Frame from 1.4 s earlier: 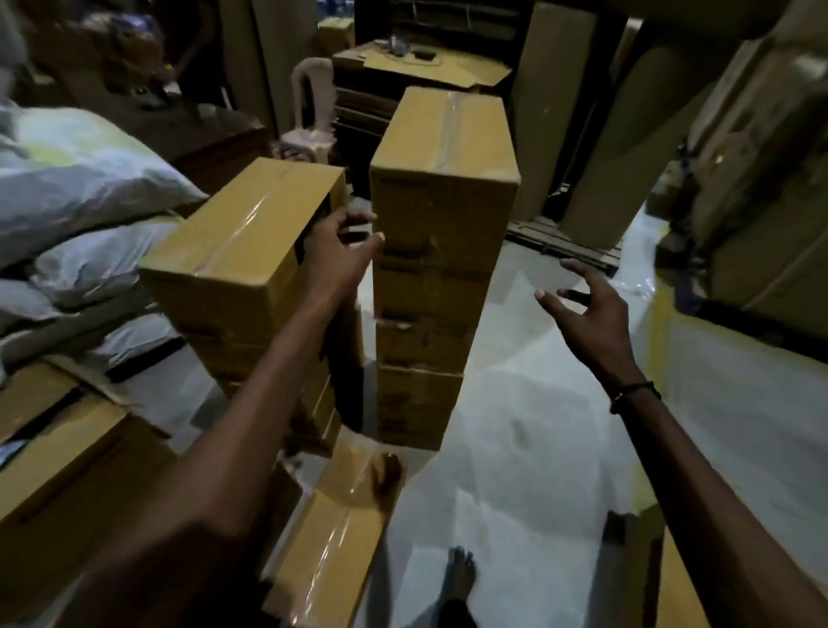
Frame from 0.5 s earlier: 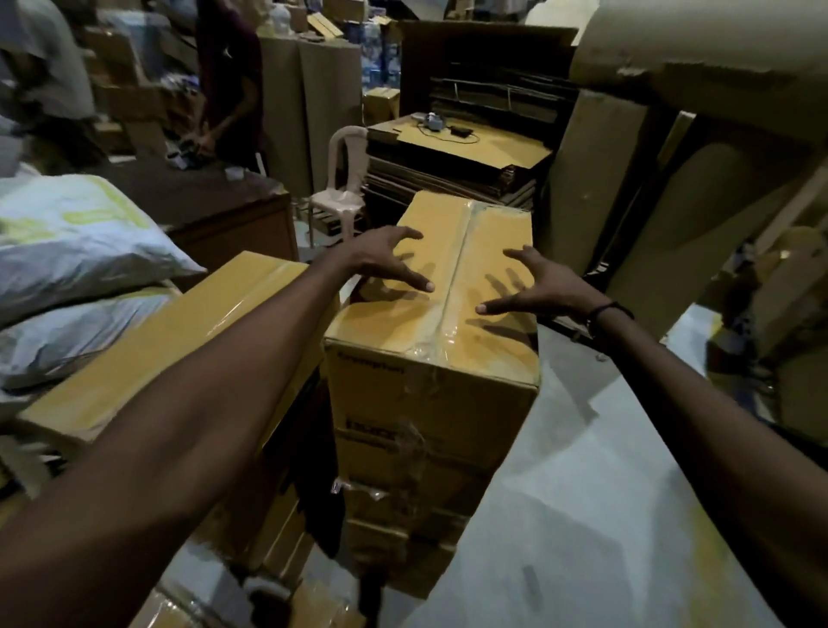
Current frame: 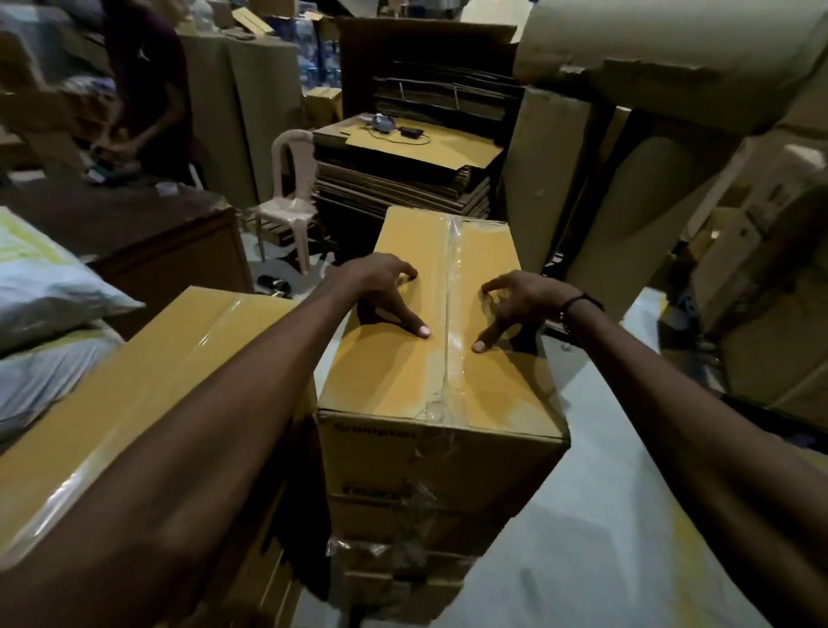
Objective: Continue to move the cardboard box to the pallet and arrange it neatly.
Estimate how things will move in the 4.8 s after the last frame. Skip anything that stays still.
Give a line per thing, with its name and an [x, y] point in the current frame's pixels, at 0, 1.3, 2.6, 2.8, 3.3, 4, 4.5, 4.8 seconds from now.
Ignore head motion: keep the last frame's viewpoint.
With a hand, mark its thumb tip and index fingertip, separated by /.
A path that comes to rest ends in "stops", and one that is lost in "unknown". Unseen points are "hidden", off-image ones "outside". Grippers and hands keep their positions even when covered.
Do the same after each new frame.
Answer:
taped brown cardboard box: [446, 337] outside hidden hidden hidden hidden hidden hidden
left hand: [433, 334]/[417, 274] outside unknown
right hand: [476, 341]/[480, 290] outside unknown

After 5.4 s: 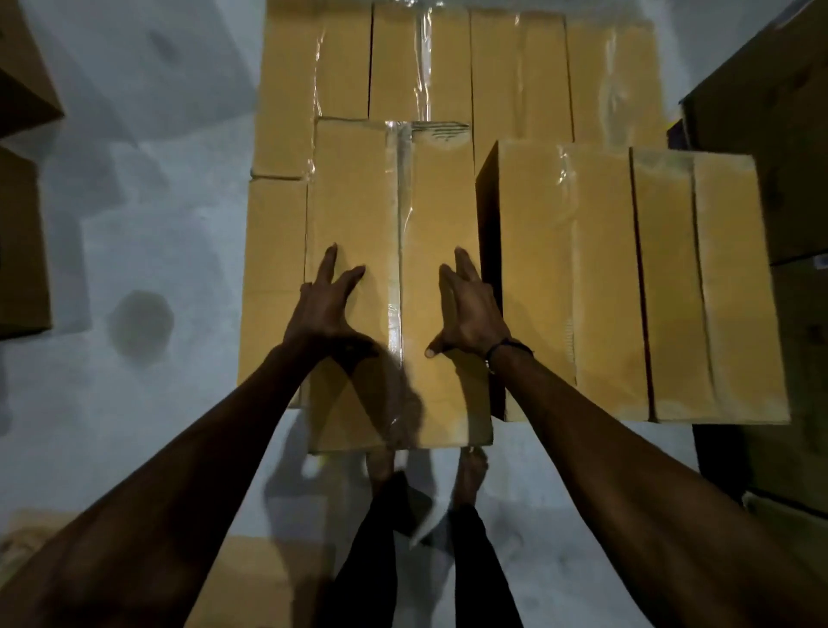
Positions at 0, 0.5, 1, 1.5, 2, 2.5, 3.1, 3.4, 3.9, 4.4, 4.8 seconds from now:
taped brown cardboard box: [396, 282] [406, 281] [420, 280] [421, 284] [423, 289] [426, 300] [425, 294] [424, 292] [421, 284] stops
left hand: [392, 350]/[362, 265] [390, 342]/[375, 268] [414, 339]/[390, 268] [411, 344]/[395, 277] [411, 417]/[387, 358] [397, 433]/[381, 370] [401, 434]/[384, 370] [398, 433]/[383, 368] [426, 453]/[415, 412] outside outside
right hand: [418, 360]/[448, 266] [430, 348]/[456, 271] [492, 295]/[513, 263] [496, 317]/[508, 283] [501, 427]/[507, 372] [499, 421]/[502, 372] [500, 420]/[503, 371] [501, 421]/[504, 372] [555, 439]/[553, 384] [693, 610]/[691, 504] outside/[355, 559]

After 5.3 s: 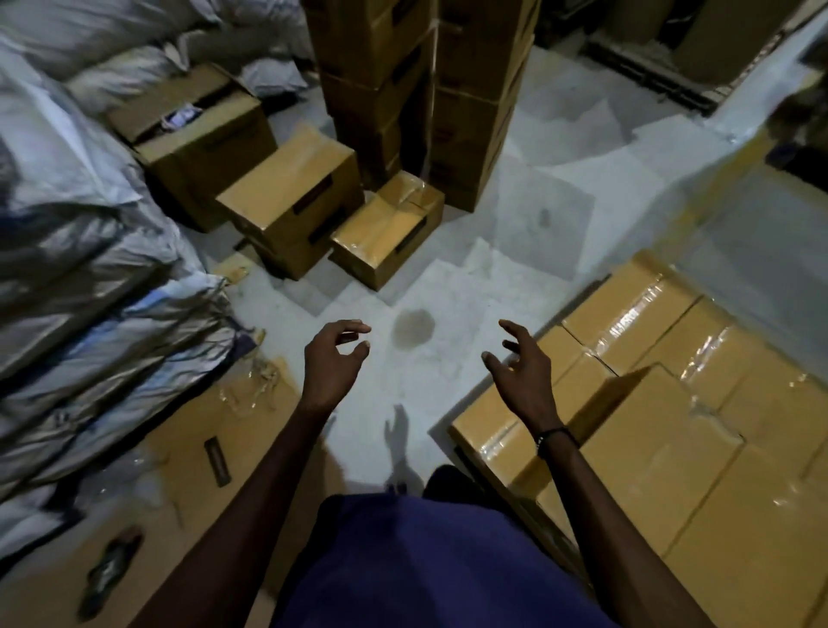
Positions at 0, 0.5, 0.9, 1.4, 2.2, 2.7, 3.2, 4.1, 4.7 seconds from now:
brown cardboard box with torn tape: [489, 16] [489, 16] [489, 16] [489, 16] [489, 16] [492, 8] outside [594, 70] [622, 250]
left hand: [365, 346]/[367, 333] [364, 186]/[367, 176] [404, 75]/[406, 62] outside outside outside outside outside [526, 169]/[605, 136]
right hand: [486, 354]/[498, 323] [472, 194]/[485, 171] [491, 87]/[506, 66] [505, 2]/outside outside outside outside outside [535, 194]/[647, 192]

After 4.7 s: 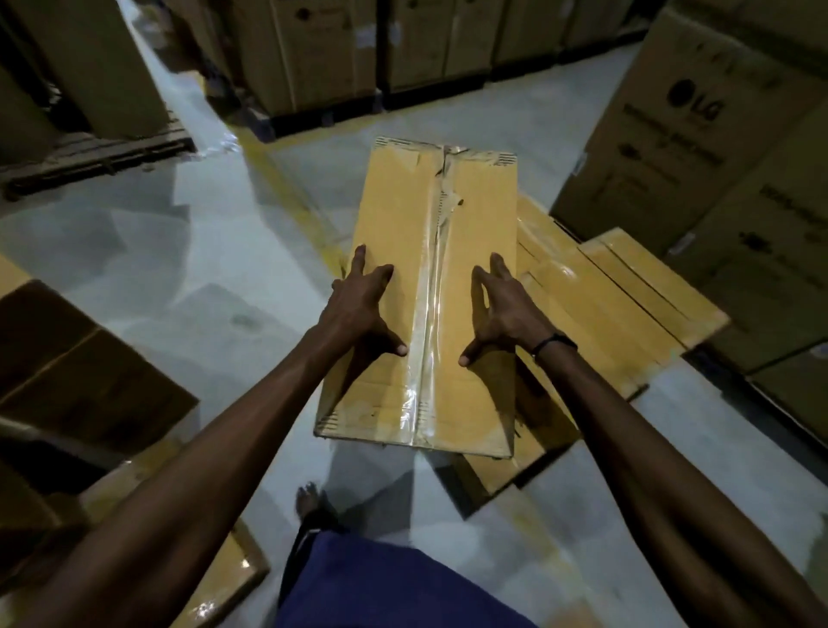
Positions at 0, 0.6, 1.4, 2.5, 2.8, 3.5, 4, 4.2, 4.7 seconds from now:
brown cardboard box with torn tape: [427, 291] [479, 297] [500, 371] [483, 393] [483, 392] [489, 389] [487, 388] [493, 387] [499, 399]
left hand: [413, 359]/[388, 267] [497, 356]/[446, 286] [552, 420]/[486, 377] [511, 429]/[467, 398] [513, 427]/[468, 398] [513, 425]/[472, 395] [515, 430]/[479, 411] [535, 452]/[497, 434] [530, 457]/[494, 443]
right hand: [455, 362]/[477, 266] [527, 351]/[518, 267] [571, 408]/[529, 340] [524, 398]/[516, 357] [531, 383]/[528, 358] [534, 379]/[527, 360] [549, 400]/[540, 378] [572, 425]/[560, 397] [583, 438]/[561, 405]

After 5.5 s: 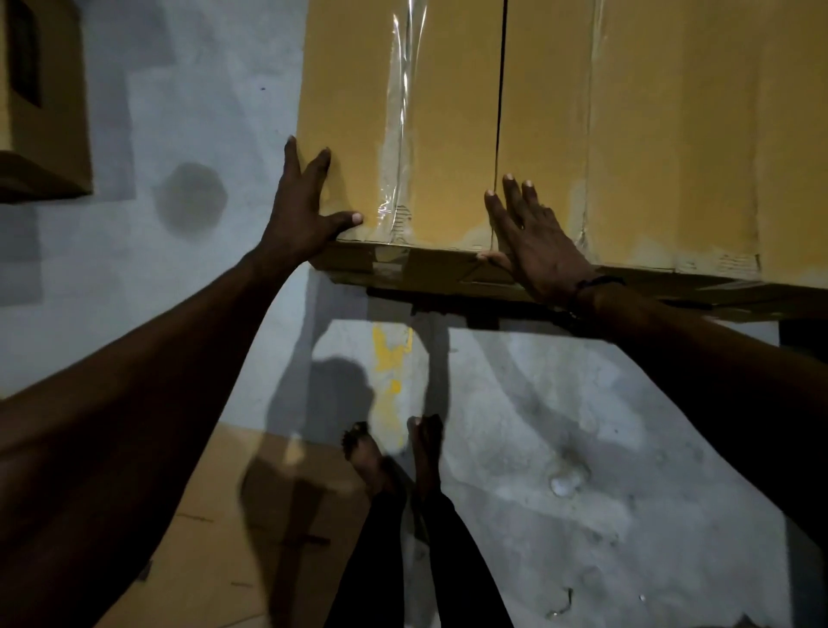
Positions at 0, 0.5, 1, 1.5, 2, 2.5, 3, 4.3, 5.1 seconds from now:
brown cardboard box with torn tape: [401, 127] [400, 97] [397, 77] stops
left hand: [365, 214]/[321, 150] [368, 209]/[324, 155] [189, 98]/[146, 76] unknown
right hand: [481, 253]/[495, 191] [480, 253]/[496, 187] [624, 99]/outside unknown

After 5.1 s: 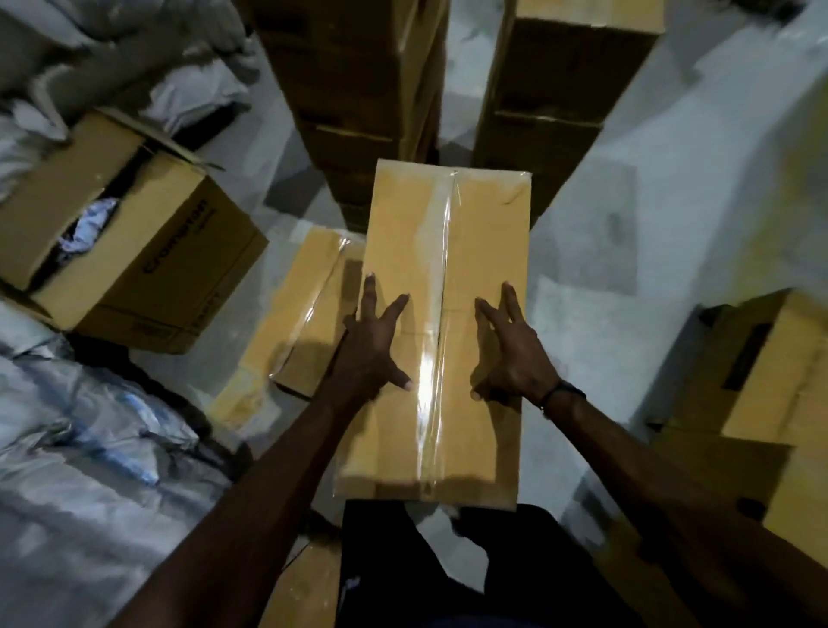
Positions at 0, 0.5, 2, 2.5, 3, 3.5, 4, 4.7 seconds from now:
brown cardboard box with clear tape: [437, 330] [708, 313] outside outside outside outside outside outside
left hand: [422, 395]/[405, 294] [706, 380]/[740, 254] outside outside outside outside outside outside
right hand: [465, 401]/[479, 297] [772, 412]/outside outside outside outside outside outside outside

